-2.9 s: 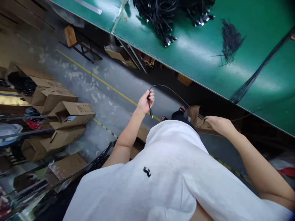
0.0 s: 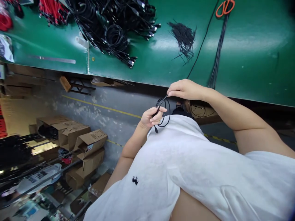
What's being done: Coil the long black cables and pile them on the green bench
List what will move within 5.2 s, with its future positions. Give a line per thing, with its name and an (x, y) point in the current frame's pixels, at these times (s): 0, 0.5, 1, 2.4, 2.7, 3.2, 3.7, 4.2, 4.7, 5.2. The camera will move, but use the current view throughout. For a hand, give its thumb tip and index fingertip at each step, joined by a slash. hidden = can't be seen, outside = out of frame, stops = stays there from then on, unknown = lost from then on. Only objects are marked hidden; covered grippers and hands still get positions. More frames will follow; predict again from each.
long black cable: (163, 112) (156, 111) (141, 107) (139, 108) (159, 86) (172, 103) (133, 99) (157, 109) (137, 109) (156, 111)
left hand: (158, 105)/(163, 111) (141, 104)/(148, 106) (129, 100)/(135, 97) (145, 102)/(150, 101) (175, 90)/(178, 91) (169, 92)/(171, 98) (106, 95)/(112, 91) (161, 114)/(167, 115) (115, 112)/(117, 103) (161, 115)/(167, 116)
right hand: (168, 94)/(166, 97) (175, 81)/(174, 84) (233, 85)/(237, 89) (183, 99)/(186, 100) (180, 91)/(185, 95) (220, 48)/(225, 53) (261, 28)/(249, 41) (165, 97)/(165, 100) (217, 66)/(219, 69) (167, 85)/(168, 87)

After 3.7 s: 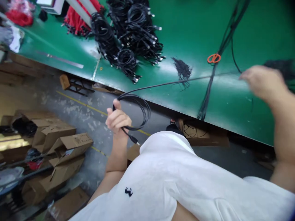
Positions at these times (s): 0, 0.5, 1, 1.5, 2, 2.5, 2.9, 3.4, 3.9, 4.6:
long black cable: (133, 112) (153, 125) (134, 120) (151, 127) (140, 121) (135, 123) (155, 128) (152, 139) (144, 126) (144, 108)
left hand: (108, 104)/(116, 102) (156, 131)/(161, 132) (111, 120)/(115, 112) (155, 132)/(161, 133) (118, 117)/(124, 112) (147, 125)/(151, 122) (159, 134)/(162, 136) (152, 133)/(155, 139) (135, 117)/(134, 128) (135, 109)/(142, 116)
right hand: (240, 80)/(233, 86) (162, 117)/(161, 118) (208, 97)/(210, 100) (166, 107)/(166, 108) (188, 105)/(187, 105) (169, 131)/(170, 127) (164, 126)/(163, 120) (156, 134)/(154, 131) (156, 120)/(157, 110) (145, 102)/(150, 105)

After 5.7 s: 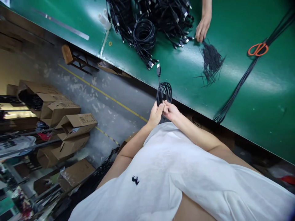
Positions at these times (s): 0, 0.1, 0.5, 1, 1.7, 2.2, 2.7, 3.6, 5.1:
long black cable: (164, 95) (165, 94) (157, 105) (163, 101) (170, 96) (178, 106) (174, 109) (166, 117) (175, 104)
black twist tie: hidden hidden hidden (207, 83) (211, 91) (176, 106) hidden hidden hidden
left hand: (163, 103)/(164, 105) (163, 101)/(162, 105) (152, 100)/(151, 106) (165, 99)/(161, 106) (172, 98)/(169, 102) (177, 102)/(176, 106) (173, 113)/(175, 109) (169, 113)/(174, 110) (182, 96)/(184, 98)
right hand: (161, 99)/(164, 103) (161, 97)/(164, 102) (198, 88)/(198, 90) (209, 83)/(210, 83) (209, 93)/(211, 94) (176, 107)/(176, 107) (171, 115)/(171, 117) (168, 113)/(171, 114) (183, 97)/(184, 99)

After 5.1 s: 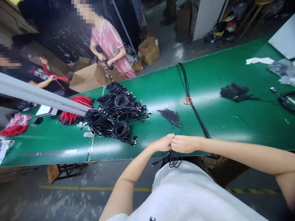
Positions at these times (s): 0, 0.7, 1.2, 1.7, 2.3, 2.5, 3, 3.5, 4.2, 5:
long black cable: (172, 157) (172, 140) (173, 137) (177, 140) (160, 146) (155, 146) (127, 135) (121, 129) stops
left hand: (172, 146)/(175, 146) (172, 143)/(174, 139) (174, 138)/(174, 131) (177, 132)/(179, 136) (162, 140)/(164, 146) (156, 142)/(159, 145) (135, 131)/(138, 130) (128, 136)/(128, 130) (117, 131)/(116, 128) (203, 175)/(204, 169)
right hand: (173, 148)/(176, 148) (173, 143)/(175, 143) (177, 136)/(178, 137) (177, 134)/(179, 136) (171, 135)/(172, 136) (165, 136)/(168, 138) (150, 134)/(149, 135) (135, 134)/(132, 135) (211, 168)/(210, 168) (226, 156)/(228, 159)

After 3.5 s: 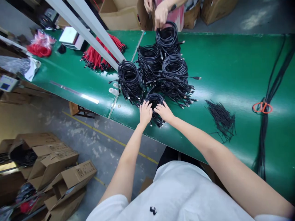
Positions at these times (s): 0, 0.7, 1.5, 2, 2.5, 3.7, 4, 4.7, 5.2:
long black cable: hidden hidden (242, 155) (255, 173) (179, 161) (191, 200) (160, 178) (203, 202) (200, 194)
left hand: (150, 110)/(152, 105) (141, 100)/(141, 96) (210, 179)/(212, 175) (197, 179)/(194, 182) (171, 170)/(171, 176) (195, 208)/(195, 214) (141, 184)/(150, 194) (212, 213)/(207, 208) (188, 178)/(197, 191)
right hand: (158, 112)/(153, 110) (218, 177)/(215, 175) (246, 179)/(244, 181) unknown

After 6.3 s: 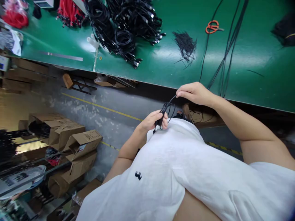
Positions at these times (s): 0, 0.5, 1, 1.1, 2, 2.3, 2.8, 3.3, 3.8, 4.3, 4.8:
long black cable: (166, 112) (140, 110) (166, 115) (167, 116) (169, 114) (158, 111) (146, 105) (146, 108) (138, 108) (166, 116) (149, 117)
orange-handled scissors: (212, 28) (212, 28) (212, 28) (212, 28) (212, 28) (212, 28) (212, 28) (212, 28) (212, 28) (212, 28) (199, 70)
left hand: (164, 114)/(166, 117) (122, 105)/(127, 102) (168, 117)/(170, 121) (162, 112)/(164, 119) (165, 107)/(168, 113) (144, 104)/(150, 102) (156, 100)/(159, 103) (125, 103)/(131, 99) (140, 103)/(144, 102) (169, 120)/(170, 123) (155, 116)/(153, 117)
right hand: (177, 93)/(176, 97) (199, 96)/(203, 99) (171, 110)/(175, 112) (177, 103)/(178, 106) (179, 96)/(178, 100) (211, 81)/(209, 84) (179, 121)/(181, 121) (198, 95)/(201, 98) (186, 109)/(191, 110) (172, 113)/(171, 109) (199, 73)/(198, 71)

